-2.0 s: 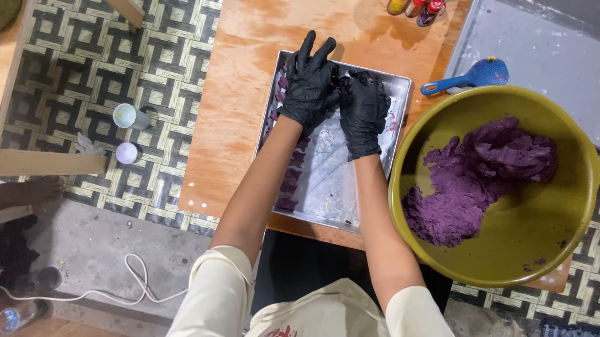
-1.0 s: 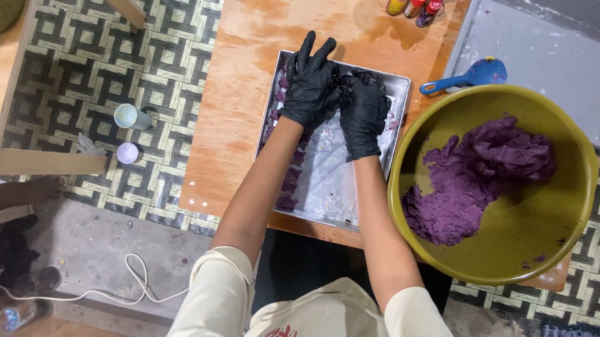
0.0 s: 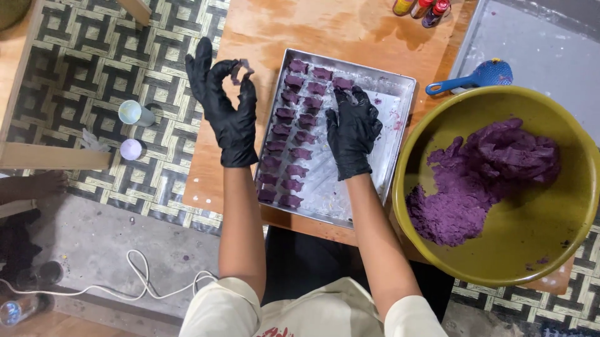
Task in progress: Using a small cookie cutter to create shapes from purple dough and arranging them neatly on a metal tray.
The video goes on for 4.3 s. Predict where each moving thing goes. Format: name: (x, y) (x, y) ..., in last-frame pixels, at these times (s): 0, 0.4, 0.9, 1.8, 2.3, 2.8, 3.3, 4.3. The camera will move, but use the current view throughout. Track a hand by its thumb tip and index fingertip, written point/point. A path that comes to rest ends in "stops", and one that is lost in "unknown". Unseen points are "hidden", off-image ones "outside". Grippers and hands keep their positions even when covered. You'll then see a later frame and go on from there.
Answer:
small metal cookie cutter: (242, 71) (235, 85) (235, 90) (231, 92) (235, 94) (234, 99) (318, 116) (525, 156)
left hand: (247, 75)/(237, 64) (238, 90)/(228, 75) (241, 96)/(233, 83) (235, 96)/(227, 85) (246, 97)/(228, 84) (244, 101)/(223, 83) (364, 120)/(362, 98) (532, 166)/(534, 141)
right hand: (332, 112)/(337, 90) (332, 108)/(342, 85) (326, 107)/(335, 84) (342, 103)/(338, 69) (330, 99)/(348, 85) (327, 107)/(336, 86) (443, 214)/(458, 174) (415, 221)/(411, 196)

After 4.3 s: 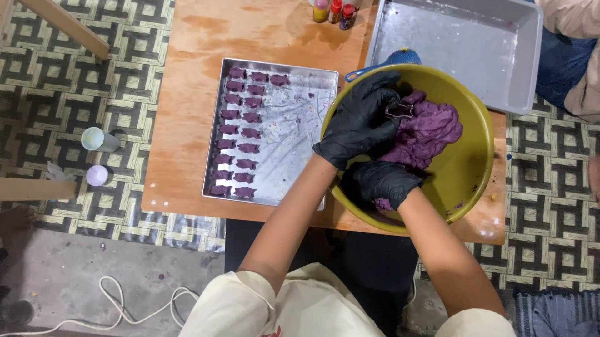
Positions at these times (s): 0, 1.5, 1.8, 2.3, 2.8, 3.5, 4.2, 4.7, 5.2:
small metal cookie cutter: (399, 110) (380, 87) (380, 87) (382, 88) stops
handful of purple dough: (383, 202) (419, 109) (432, 99) (454, 110) (444, 116) (454, 114) (451, 128) (418, 110) (439, 121)
left hand: (406, 117)/(403, 97) (378, 97)/(377, 73) (380, 98)/(377, 75) stops
right hand: (357, 198)/(354, 178) (431, 112)/(429, 90) (448, 104)/(446, 88) (477, 104)/(468, 88) (445, 113)/(452, 91) (426, 127)/(436, 111) (480, 100)/(462, 108) (440, 106)/(426, 91) (440, 112)/(468, 93)

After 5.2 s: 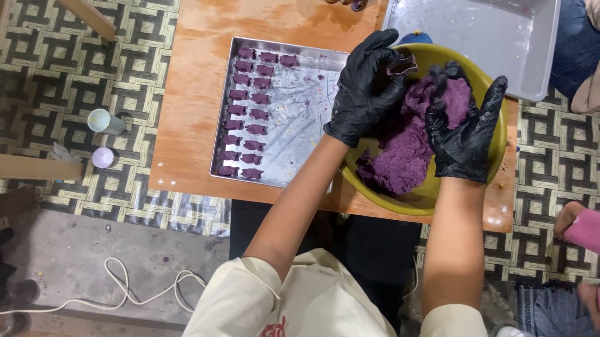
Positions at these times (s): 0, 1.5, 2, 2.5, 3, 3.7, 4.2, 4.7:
handful of purple dough: (456, 101) (447, 106) (452, 107) (465, 94) (468, 111) (456, 101) (437, 83) (469, 114)
right hand: (456, 93)/(487, 71) (477, 81)/(463, 80) (488, 81)/(468, 64) (485, 83)/(478, 65) (499, 84)/(484, 93) (487, 82)/(459, 69) (441, 84)/(440, 81) (503, 83)/(482, 102)

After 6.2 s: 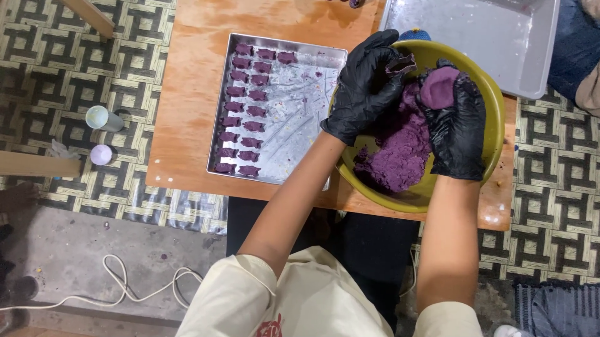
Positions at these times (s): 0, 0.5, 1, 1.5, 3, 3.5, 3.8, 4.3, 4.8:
small metal cookie cutter: (400, 66) (400, 66) (400, 66) (401, 67) (401, 67) (401, 68) (410, 80) (415, 88) (415, 87)
handful of purple dough: (440, 88) (440, 93) (436, 88) (434, 85) (455, 83) (455, 86) (429, 83) (420, 86) (421, 86)
left hand: (397, 76)/(402, 52) (397, 78)/(401, 53) (397, 77)/(399, 52) (398, 77)/(400, 52) (397, 78)/(399, 49) (397, 78)/(400, 54) (408, 88)/(406, 66) (414, 98)/(410, 70) (412, 95)/(414, 67)
right hand: (466, 82)/(459, 67) (456, 82)/(452, 69) (432, 88)/(441, 64) (452, 83)/(446, 65) (452, 84)/(460, 60) (462, 83)/(464, 66) (453, 79)/(442, 65) (454, 80)/(426, 58) (455, 81)/(427, 58)

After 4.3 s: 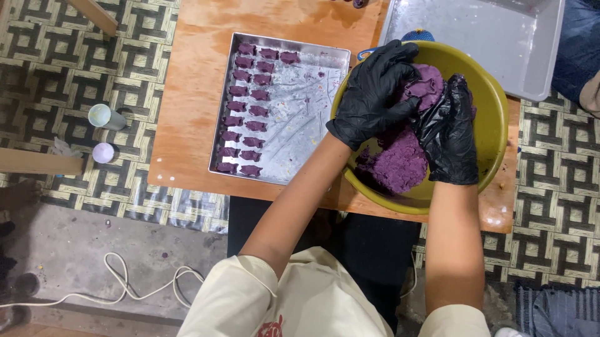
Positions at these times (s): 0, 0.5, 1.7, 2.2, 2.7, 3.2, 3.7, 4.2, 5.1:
left hand: (419, 98)/(414, 69) (416, 95)/(418, 67) (414, 91)/(408, 77) (412, 92)/(408, 76) (412, 95)/(409, 81) (411, 96)/(408, 82) (410, 96)/(407, 82) (410, 95)/(406, 79) (408, 95)/(410, 75)
right hand: (459, 80)/(430, 58) (460, 81)/(432, 58) (456, 81)/(430, 59) (454, 89)/(439, 70) (450, 86)/(430, 65) (441, 93)/(427, 77) (423, 97)/(422, 82) (420, 104)/(427, 89) (416, 116)/(423, 95)

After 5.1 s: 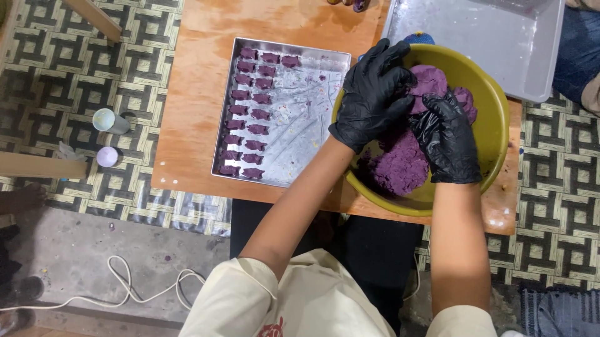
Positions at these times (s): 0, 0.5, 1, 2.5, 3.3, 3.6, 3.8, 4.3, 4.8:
handful of purple dough: (427, 86) (423, 89) (427, 84) (426, 86) (444, 90) (473, 85) (480, 81) hidden hidden
cut purple dough shape: hidden hidden (421, 85) (421, 87) (411, 81) (411, 80) (411, 79) (407, 80) (416, 92)
left hand: (408, 97)/(409, 78) (405, 93)/(408, 73) (410, 94)/(403, 75) (411, 99)/(417, 74) (408, 93)/(400, 74) (408, 93)/(400, 71) (408, 92)/(401, 70) (406, 91)/(399, 67) (411, 102)/(407, 84)
right hand: (416, 118)/(422, 97) (418, 114)/(423, 94) (436, 93)/(429, 76) (437, 97)/(436, 76) (466, 84)/(449, 69) (478, 89)/(486, 75) (472, 83)/(488, 69) (400, 112)/(416, 78) (445, 100)/(437, 80)

